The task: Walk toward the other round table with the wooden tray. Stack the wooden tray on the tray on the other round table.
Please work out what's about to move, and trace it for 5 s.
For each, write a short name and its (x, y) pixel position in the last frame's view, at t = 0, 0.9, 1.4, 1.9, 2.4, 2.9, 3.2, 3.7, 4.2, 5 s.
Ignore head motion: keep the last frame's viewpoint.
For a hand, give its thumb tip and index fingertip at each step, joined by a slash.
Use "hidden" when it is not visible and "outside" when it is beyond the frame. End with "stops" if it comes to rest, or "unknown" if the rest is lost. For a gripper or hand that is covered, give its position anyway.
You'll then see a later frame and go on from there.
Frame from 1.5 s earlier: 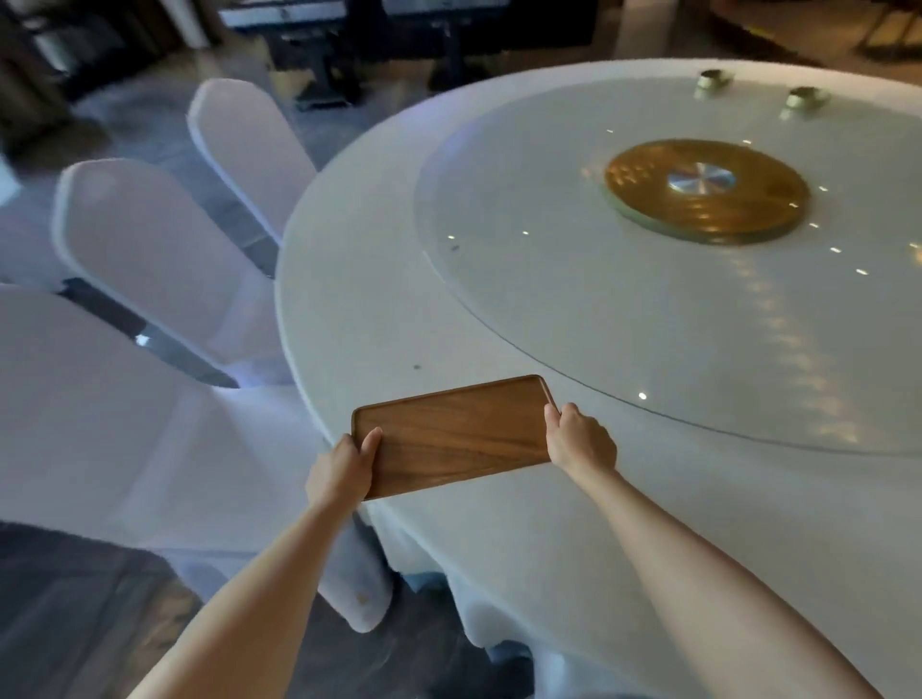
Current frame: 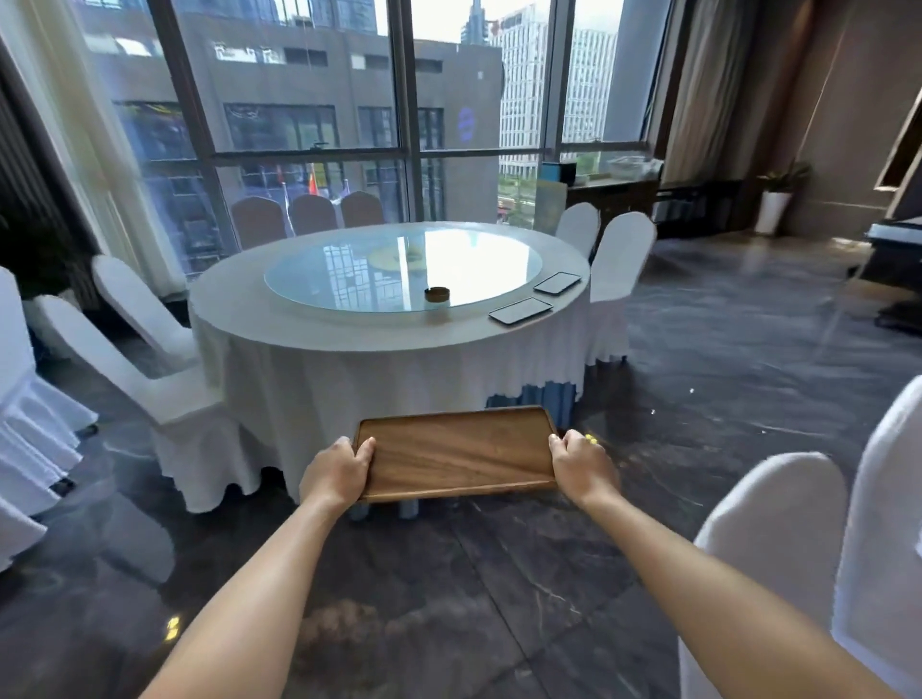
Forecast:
golden-brown wooden tray: (457, 453) (502, 315) (534, 305) (531, 304) (522, 309) (521, 310) (520, 312) (533, 294) (557, 280) (557, 283)
left hand: (368, 433)/(352, 464) (459, 307)/(452, 325) (495, 300)/(491, 315) (498, 304)/(496, 318) (493, 312)/(496, 320) (492, 312)/(492, 326) (493, 311)/(495, 322) (505, 294)/(504, 309) (536, 282)/(536, 296) (538, 284)/(538, 296)
right hand: (557, 433)/(559, 457) (551, 302)/(553, 314) (571, 290)/(576, 302) (558, 288)/(564, 297) (542, 297)/(549, 303) (540, 297)/(546, 302) (538, 299)/(545, 309) (552, 281)/(559, 287) (569, 267)/(575, 273) (567, 270)/(570, 278)

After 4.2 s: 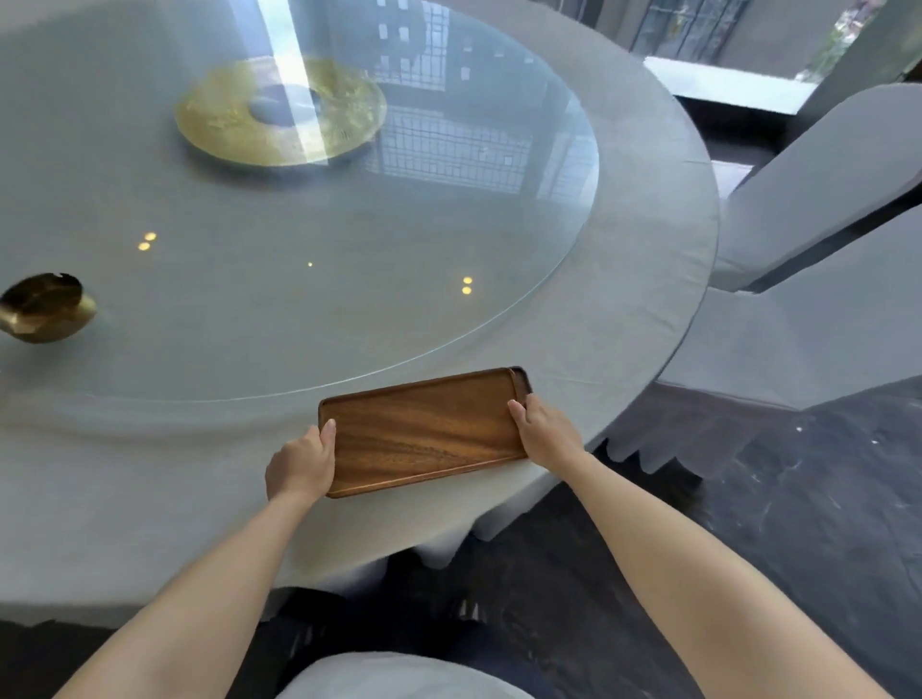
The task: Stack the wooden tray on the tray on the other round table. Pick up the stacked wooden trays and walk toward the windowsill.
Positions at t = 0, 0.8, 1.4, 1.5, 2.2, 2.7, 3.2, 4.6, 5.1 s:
golden-brown wooden tray: (424, 431) (445, 421) (444, 418) (443, 419) (650, 399) outside outside outside outside
left hand: (325, 418)/(313, 449) (351, 412)/(338, 442) (357, 405)/(344, 437) (357, 405)/(344, 436) (587, 328)/(556, 353) outside outside outside outside
right hand: (513, 399)/(524, 422) (526, 388)/(531, 403) (530, 379)/(534, 405) (530, 380)/(532, 410) (771, 432)/(744, 463) outside outside outside outside

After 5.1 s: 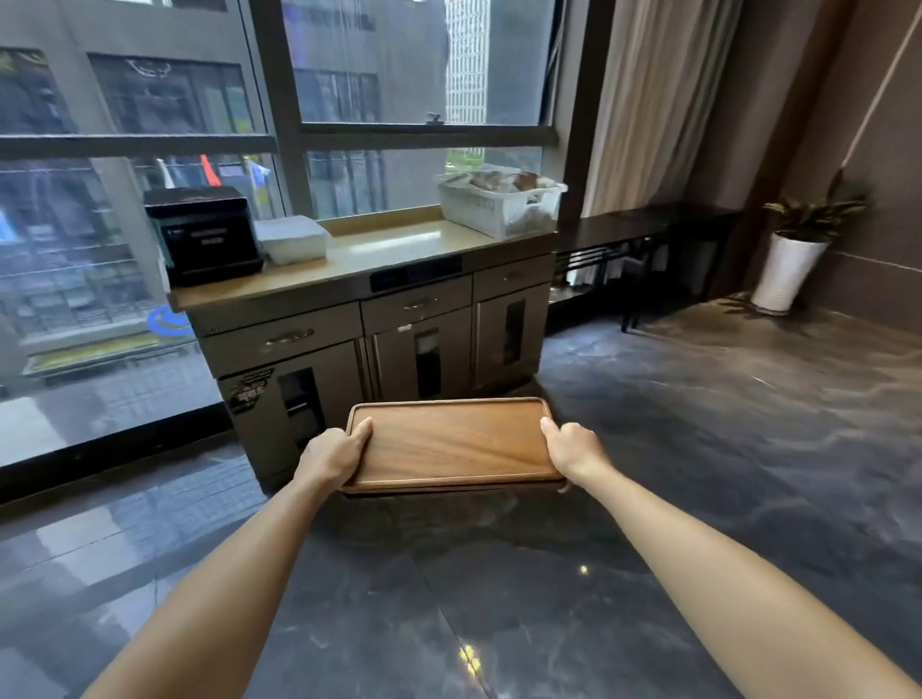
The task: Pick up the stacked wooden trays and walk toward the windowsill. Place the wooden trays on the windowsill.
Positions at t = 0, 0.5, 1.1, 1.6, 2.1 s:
golden-brown wooden tray: (451, 442) (425, 296) (398, 234) (384, 228) (376, 230)
left hand: (366, 417)/(351, 451) (375, 286)/(365, 311) (364, 224)/(358, 242) (355, 223)/(353, 238) (350, 225)/(348, 239)
right hand: (544, 412)/(547, 450) (476, 273)/(480, 296) (432, 219)/(437, 234) (409, 216)/(413, 225) (402, 219)/(406, 230)

